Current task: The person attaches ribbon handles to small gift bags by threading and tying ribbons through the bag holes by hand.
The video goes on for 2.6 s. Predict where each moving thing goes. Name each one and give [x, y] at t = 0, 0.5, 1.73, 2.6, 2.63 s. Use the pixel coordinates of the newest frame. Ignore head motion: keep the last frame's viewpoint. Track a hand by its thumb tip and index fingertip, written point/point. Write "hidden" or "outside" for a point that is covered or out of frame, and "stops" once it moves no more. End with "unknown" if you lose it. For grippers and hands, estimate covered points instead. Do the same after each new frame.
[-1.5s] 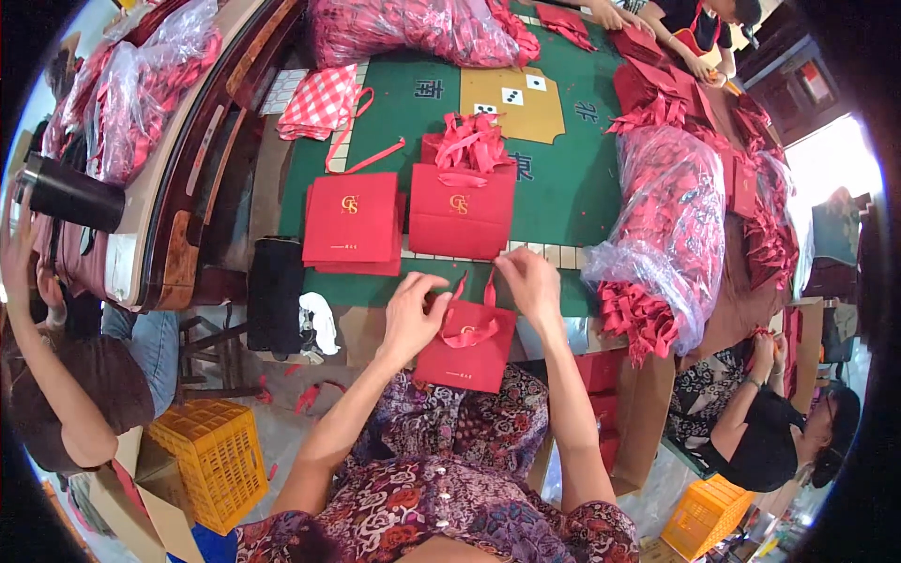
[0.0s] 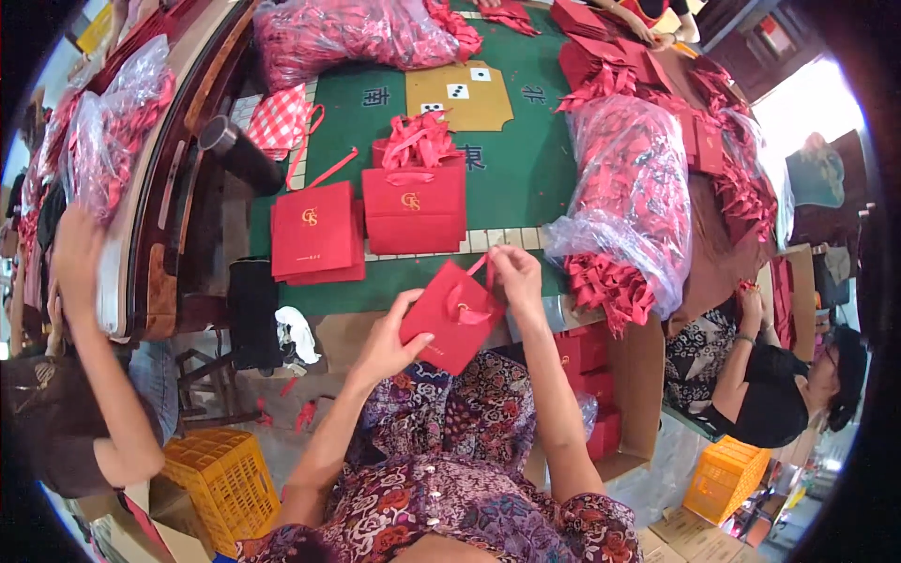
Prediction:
small red gift bag with gold logo: [452, 318] [402, 307] [430, 314] stops
red ribbon handle: hidden hidden [464, 308] [451, 331] [436, 312]
left hand: [432, 335]/[422, 294] [391, 328]/[376, 295] [463, 318]/[469, 317] [425, 319]/[427, 315] [421, 319]/[422, 313]
right hand: [496, 247]/[492, 249] [531, 268]/[532, 257] [453, 362]/[451, 353] [470, 292]/[478, 297] [473, 294]/[480, 299]

